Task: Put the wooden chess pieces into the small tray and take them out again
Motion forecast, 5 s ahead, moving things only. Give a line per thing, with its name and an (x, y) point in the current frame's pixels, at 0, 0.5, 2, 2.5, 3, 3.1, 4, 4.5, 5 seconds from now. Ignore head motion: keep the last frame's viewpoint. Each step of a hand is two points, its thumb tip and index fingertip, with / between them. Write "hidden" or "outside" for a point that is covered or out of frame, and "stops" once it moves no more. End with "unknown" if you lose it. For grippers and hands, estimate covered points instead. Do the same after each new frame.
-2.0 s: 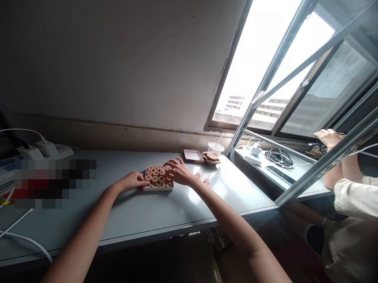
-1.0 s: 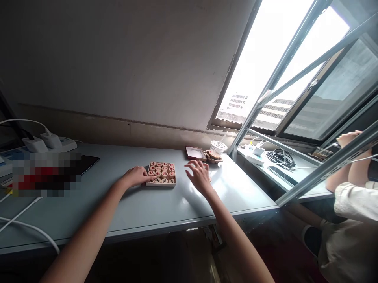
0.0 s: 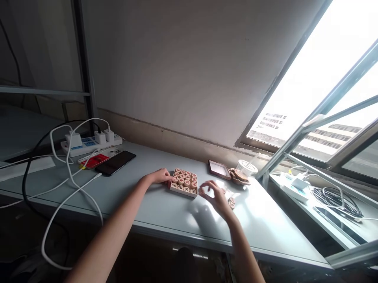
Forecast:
small square chess tray: (184, 184) (186, 181) (193, 183) (191, 182) (195, 184) (195, 183) (196, 183) (193, 183) (192, 184)
round wooden chess piece, red character: (201, 190) (180, 184) (187, 186) stops
round wooden chess piece, red character: (232, 204) (232, 204) (232, 204) (236, 203) (192, 189) (192, 188) (194, 184) stops
round wooden chess piece, red character: (223, 191) (223, 191) (223, 191) (223, 191) (223, 191) (223, 191) (202, 186) (194, 189) (193, 189)
left hand: (177, 180)/(169, 187) (176, 179)/(169, 185) (178, 182)/(168, 186) (177, 182)/(168, 185) (177, 182)/(168, 185) (178, 182)/(168, 185) (177, 182)/(168, 185) (178, 180)/(167, 184) (176, 170)/(169, 180)
right hand: (200, 192)/(200, 189) (177, 185)/(175, 183) (184, 187)/(183, 185) (233, 202)/(232, 201) (190, 190)/(189, 186) (190, 190)/(189, 185) (201, 188)/(200, 182) (196, 193)/(193, 191) (214, 178)/(216, 172)

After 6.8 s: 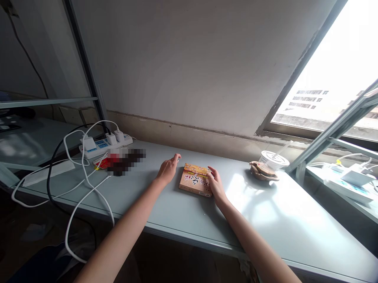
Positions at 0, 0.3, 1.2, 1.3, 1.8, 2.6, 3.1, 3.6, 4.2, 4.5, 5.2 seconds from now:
small square chess tray: (194, 190) (194, 190) (194, 190) (194, 190) (197, 181) (205, 183) (206, 184) (204, 183) (199, 182) stops
printed cardboard box lid: (196, 179) (196, 179) (174, 148) (165, 144) (161, 158) stops
round wooden chess piece, red character: (207, 173) (207, 173) (207, 173) (207, 173) (207, 173) (207, 173) (217, 175) (222, 173) (227, 170) stops
left hand: (177, 161)/(181, 159) (178, 162)/(182, 158) (168, 150)/(160, 137) (165, 151)/(164, 139) (188, 166)/(187, 157) (185, 168)/(189, 168) stops
right hand: (209, 172)/(208, 167) (207, 173)/(207, 167) (215, 170)/(216, 160) (216, 170)/(215, 162) (208, 172)/(205, 170) (212, 174)/(210, 171) (218, 176)/(219, 175) (209, 183)/(210, 182) (211, 187)/(210, 185) (213, 189)/(214, 186) (212, 178)/(208, 169)

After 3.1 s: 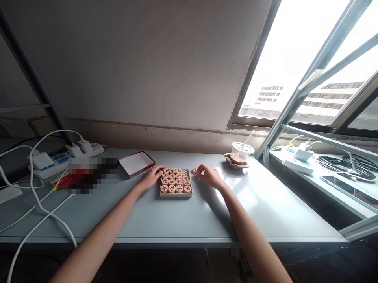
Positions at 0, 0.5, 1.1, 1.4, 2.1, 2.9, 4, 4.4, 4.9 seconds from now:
round wooden chess piece, red character: (194, 171) (198, 169) (203, 165) stops
round wooden chess piece, red character: (179, 171) (179, 171) (179, 171) (179, 171) (179, 171) (178, 171) (199, 167) stops
round wooden chess piece, red character: (179, 177) (179, 177) (179, 177) (179, 177) (179, 177) hidden (181, 176) (189, 170) (201, 169)
right hand: (195, 173)/(196, 171) (185, 181)/(187, 180) (187, 184)/(187, 182) (189, 186)/(190, 183) (190, 175)/(186, 167) (184, 174)/(176, 167) (182, 179)/(176, 176) (188, 173)/(189, 171) (180, 184)/(174, 181)

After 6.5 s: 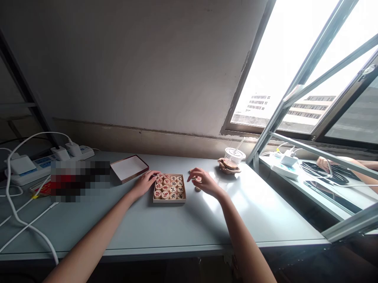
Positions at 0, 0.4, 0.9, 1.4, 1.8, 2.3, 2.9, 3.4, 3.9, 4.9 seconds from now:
small square chess tray: (169, 189) (170, 191) (170, 189) (169, 189) (167, 190) (167, 190) (167, 189) (166, 190) (167, 190) (169, 198)
round wooden chess piece, red character: (167, 177) (167, 178) (189, 172) hidden hidden hidden hidden hidden hidden hidden
round wooden chess piece, red character: (167, 182) (167, 182) (167, 182) (177, 172) (189, 175) hidden hidden hidden hidden hidden
round wooden chess piece, red character: (166, 188) (166, 188) (166, 188) (166, 188) (166, 188) (163, 188) (189, 177) hidden hidden hidden
round wooden chess piece, red character: (165, 195) (165, 195) (165, 195) (165, 195) (165, 195) (165, 195) (165, 195) (163, 195) (187, 182) hidden
right hand: (193, 181)/(186, 181) (167, 179)/(165, 176) (187, 172)/(185, 169) (176, 176)/(176, 173) (188, 177)/(186, 177) (165, 191)/(159, 191) (191, 184)/(187, 182) (167, 198)/(162, 193) (191, 186)/(183, 182) (176, 178)/(172, 168)

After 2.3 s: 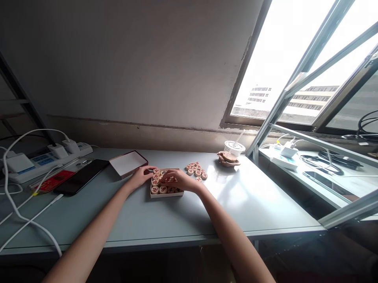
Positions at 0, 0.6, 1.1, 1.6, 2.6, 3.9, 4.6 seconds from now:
small square chess tray: (167, 184) (167, 183) (166, 184) (167, 184) (169, 192) stops
round wooden chess piece, red character: (162, 182) (188, 171) hidden hidden hidden hidden hidden
round wooden chess piece, red character: (162, 189) (162, 189) (163, 189) (187, 176) hidden hidden hidden
right hand: (164, 185)/(159, 184) (190, 178)/(186, 175) (167, 192)/(161, 187) (191, 179)/(183, 176) (176, 172)/(172, 162) (163, 184)/(160, 179) (163, 194)/(156, 188)

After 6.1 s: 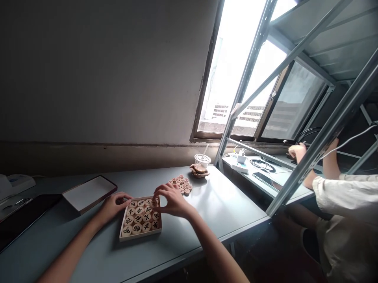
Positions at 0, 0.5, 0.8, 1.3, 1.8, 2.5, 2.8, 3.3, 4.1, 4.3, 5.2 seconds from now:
small square chess tray: (141, 218) (135, 212) (134, 210) stops
round wooden chess piece, red character: (156, 202) (173, 195) hidden hidden hidden hidden hidden hidden hidden hidden hidden
round wooden chess piece, black character: hidden (153, 198) (149, 195) (148, 194) (149, 194) (165, 184) hidden hidden hidden hidden hidden
round wooden chess piece, black character: hidden (149, 201) (149, 201) (149, 201) (149, 201) (149, 201) (147, 198) (162, 187) (164, 181) (164, 181) hidden
round wooden chess piece, black character: hidden (148, 208) (148, 208) (148, 208) (148, 208) (148, 208) (148, 208) (148, 208) (146, 206) (145, 206) (159, 190)
left hand: (132, 201)/(132, 202) (132, 193)/(131, 197) (129, 191)/(129, 194) (128, 191)/(128, 194) (127, 191)/(128, 194) (126, 193)/(126, 195) stops
right hand: (153, 211)/(154, 203) (169, 197)/(165, 196) (144, 199)/(145, 194) (144, 194)/(147, 192) (145, 194)/(147, 192) (164, 184)/(159, 181) (143, 199)/(146, 198) (158, 189)/(159, 184) (143, 210)/(146, 205) (144, 207)/(146, 201) (156, 194)/(156, 193)

